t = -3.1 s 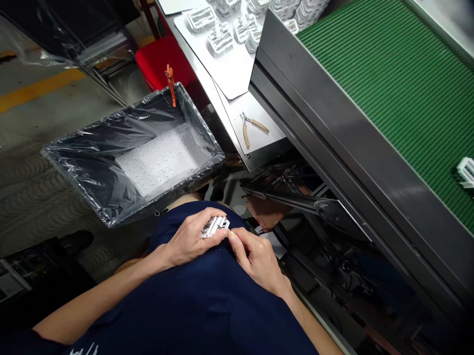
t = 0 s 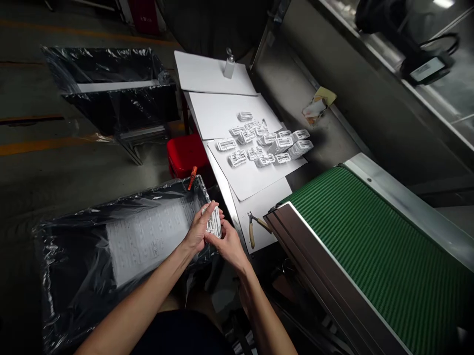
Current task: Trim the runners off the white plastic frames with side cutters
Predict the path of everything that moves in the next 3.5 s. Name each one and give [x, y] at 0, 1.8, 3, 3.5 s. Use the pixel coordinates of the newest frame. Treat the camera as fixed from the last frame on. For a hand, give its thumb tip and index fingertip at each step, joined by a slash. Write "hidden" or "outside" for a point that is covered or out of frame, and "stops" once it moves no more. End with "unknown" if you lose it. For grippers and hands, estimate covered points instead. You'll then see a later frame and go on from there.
stack of white plastic frames: [213, 222] [242, 164] [243, 162] [242, 160]
left hand: [215, 206]/[217, 207] [233, 164]/[230, 163] [235, 158]/[232, 159] [232, 157]/[228, 158]
right hand: [205, 236]/[211, 226] [248, 166]/[247, 171] [248, 165]/[250, 170] [246, 162]/[248, 166]

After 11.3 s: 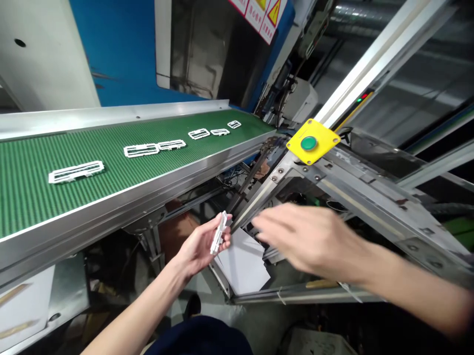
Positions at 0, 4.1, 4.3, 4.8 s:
white plastic frame: [76, 173] [76, 173] [70, 175] [21, 177]
left hand: [224, 218]/[233, 217] outside [35, 180]/[39, 173] [10, 170]/outside
right hand: [270, 236]/[254, 225] [187, 246]/[180, 235] [156, 262]/[153, 259] [135, 269]/[131, 271]

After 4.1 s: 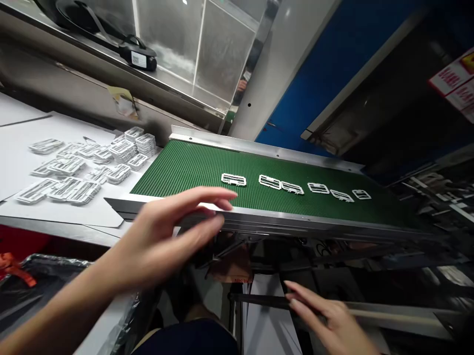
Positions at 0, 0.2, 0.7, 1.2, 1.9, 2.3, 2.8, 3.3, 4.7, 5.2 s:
side cutters with tan handles: hidden [155, 237] [155, 237] [155, 237] [161, 248] [191, 272] [160, 298] [171, 295] [175, 315] [173, 310]
white plastic frame: [234, 179] [236, 178] [228, 173] outside [95, 347] [101, 335] [112, 336] [133, 334] outside outside
left hand: [226, 210]/[231, 195] [235, 181]/[233, 176] [237, 174]/[229, 171] [72, 339]/[112, 307] [56, 335]/[104, 299] [68, 322]/[112, 288] [88, 317]/[123, 285] [114, 314]/[124, 306] [144, 332]/[143, 344] [149, 337]/[153, 346]
right hand: [298, 307]/[286, 284] [257, 290]/[248, 278] [232, 273]/[224, 268] [158, 243]/[162, 225] [161, 255]/[164, 251] [188, 284]/[188, 282] [146, 327]/[155, 316] [159, 328]/[167, 313] [170, 349]/[173, 333] [168, 346]/[168, 330]

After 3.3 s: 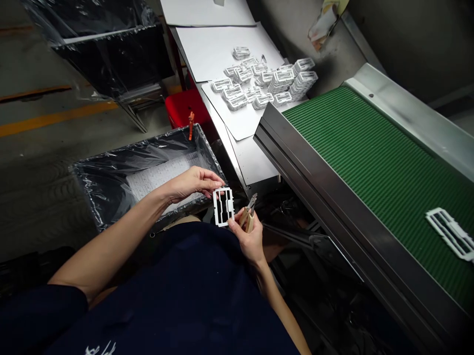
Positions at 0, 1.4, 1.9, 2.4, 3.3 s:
side cutters with tan handles: [249, 212] [238, 225] [243, 221] [237, 224] [245, 245]
white plastic frame: [223, 206] [221, 228] [221, 236] [219, 239] [219, 248]
left hand: [223, 185]/[226, 187] [228, 213]/[223, 218] [229, 219]/[226, 225] [226, 226]/[224, 229] [227, 232]/[221, 233]
right hand: [231, 220]/[238, 218] [225, 237]/[229, 232] [229, 235]/[232, 227] [222, 234]/[227, 229] [254, 255]/[254, 246]

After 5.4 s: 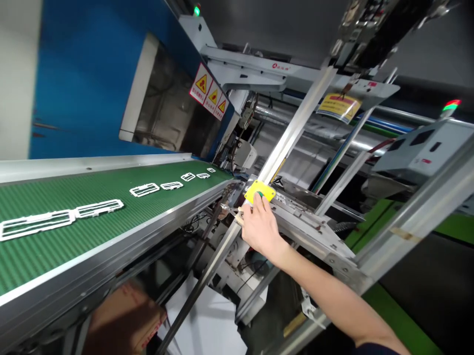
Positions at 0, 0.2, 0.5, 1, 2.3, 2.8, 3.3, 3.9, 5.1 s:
side cutters with tan handles: [238, 214] [206, 260] outside outside outside outside outside outside outside
right hand: [244, 222]/[244, 212] [202, 271]/[202, 266] outside outside outside outside outside outside outside

